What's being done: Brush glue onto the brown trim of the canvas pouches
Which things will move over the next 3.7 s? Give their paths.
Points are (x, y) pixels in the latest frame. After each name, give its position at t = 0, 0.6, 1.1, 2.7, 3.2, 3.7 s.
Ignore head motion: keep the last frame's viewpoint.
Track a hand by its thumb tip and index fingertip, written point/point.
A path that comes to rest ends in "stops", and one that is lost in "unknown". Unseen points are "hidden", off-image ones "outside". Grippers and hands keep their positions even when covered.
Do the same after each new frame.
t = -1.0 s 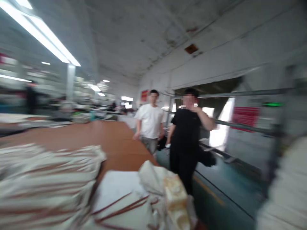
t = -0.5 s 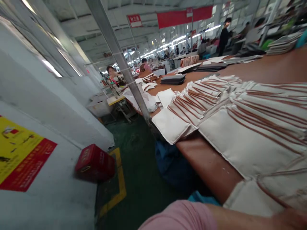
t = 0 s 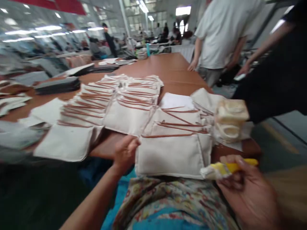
yellow glue brush: (228, 168) (250, 148) (229, 132) hidden hidden outside
canvas pouch with brown trim: (169, 155) (175, 150) (179, 148) (168, 161) hidden (175, 166)
left hand: (135, 141)/(136, 153) (188, 135)/(188, 133) (196, 137)/(198, 139) (201, 172)/(195, 163) unknown
right hand: (240, 158)/(237, 170) (248, 142)/(246, 147) (224, 129)/(222, 132) unknown

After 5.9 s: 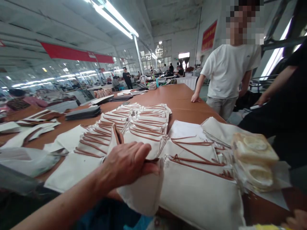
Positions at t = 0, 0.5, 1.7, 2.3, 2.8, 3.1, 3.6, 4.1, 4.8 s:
yellow glue brush: outside outside outside outside outside (298, 191) outside outside (306, 216)
canvas pouch with brown trim: (137, 176) (166, 152) stops
canvas pouch with brown trim: (199, 195) (199, 195) (195, 186) (196, 195) (206, 200) (206, 202) (205, 204) (200, 203) (202, 205)
left hand: (161, 167)/(148, 156) (183, 147)/(181, 147) (213, 174)/(212, 176) (218, 171)/(217, 170) (238, 191)/(234, 189) (241, 195)/(238, 195) (240, 201)/(235, 199) (250, 226)/(252, 228) (249, 227)/outside

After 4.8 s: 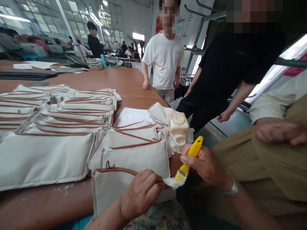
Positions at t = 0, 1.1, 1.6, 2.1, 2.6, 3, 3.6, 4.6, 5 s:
yellow glue brush: (187, 163) hidden hidden hidden (198, 170) (173, 158) (177, 155) (169, 163) (180, 168)
canvas pouch with brown trim: (130, 190) (29, 162) stops
canvas pouch with brown trim: (137, 158) (137, 158) (118, 182) (116, 190) (118, 189) (117, 193) (117, 193) (113, 196) (119, 195)
left hand: (162, 187)/(165, 187) (101, 146)/(108, 144) (139, 156)/(139, 156) (135, 168)/(137, 169) (147, 161)/(146, 161) (149, 168)/(152, 167) (150, 170)/(152, 172) (147, 185)/(148, 188) (151, 186)/(146, 176)

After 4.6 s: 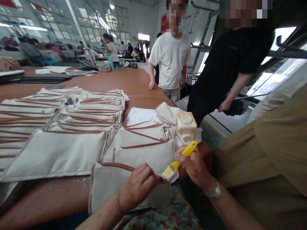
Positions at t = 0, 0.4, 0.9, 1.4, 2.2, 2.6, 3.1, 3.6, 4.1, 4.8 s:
yellow glue brush: (180, 160) (190, 166) (200, 170) (211, 174) (199, 139) (194, 134) (206, 137) (197, 151) (198, 151) (213, 160)
canvas pouch with brown trim: (127, 188) (132, 188) (110, 191) (64, 157) stops
canvas pouch with brown trim: (144, 156) (144, 156) (144, 156) (144, 156) (146, 164) (141, 166) (141, 169) (142, 178) (142, 182) (134, 187)
left hand: (158, 180)/(159, 183) (162, 181)/(157, 172) (129, 169)/(118, 167) (119, 139)/(121, 136) (159, 154)/(165, 152) (157, 151)/(157, 153) (161, 148)/(159, 146) (161, 160)/(161, 160) (161, 164)/(164, 162) (167, 182)/(170, 177)
right hand: (181, 152)/(181, 157) (188, 157)/(189, 160) unknown

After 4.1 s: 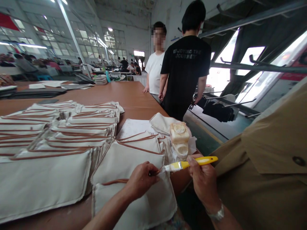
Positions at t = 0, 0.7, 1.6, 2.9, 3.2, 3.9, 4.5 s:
yellow glue brush: (190, 164) (204, 172) (189, 182) hidden hidden (187, 158) (182, 161)
canvas pouch with brown trim: (134, 203) (123, 210) (126, 206) (17, 192) stops
canvas pouch with brown trim: (122, 162) (122, 162) (122, 162) (122, 162) (123, 181) (129, 198) (135, 208)
left hand: (155, 180)/(158, 178) (160, 201)/(164, 194) (156, 196)/(160, 191) (101, 158)/(112, 156) (135, 147)/(132, 154) (152, 167)/(157, 169) (157, 179)/(161, 181)
right hand: (188, 158)/(186, 162) (201, 163)/(200, 168) (188, 175)/(188, 181) unknown

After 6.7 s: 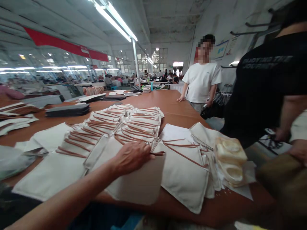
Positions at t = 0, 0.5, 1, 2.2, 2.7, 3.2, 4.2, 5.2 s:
yellow glue brush: hidden hidden outside hidden hidden hidden (256, 180) (287, 194)
canvas pouch with brown trim: (137, 176) (119, 159) stops
canvas pouch with brown trim: (183, 174) (178, 165) (180, 169) (188, 163) (182, 166) (183, 166) (190, 178) (187, 178)
left hand: (150, 156)/(144, 154) (190, 162)/(192, 160) (199, 169)/(199, 168) (188, 152)/(187, 153) (188, 159)/(184, 160) (195, 165)/(196, 164) (206, 178)/(209, 180) (206, 182)/(208, 183)

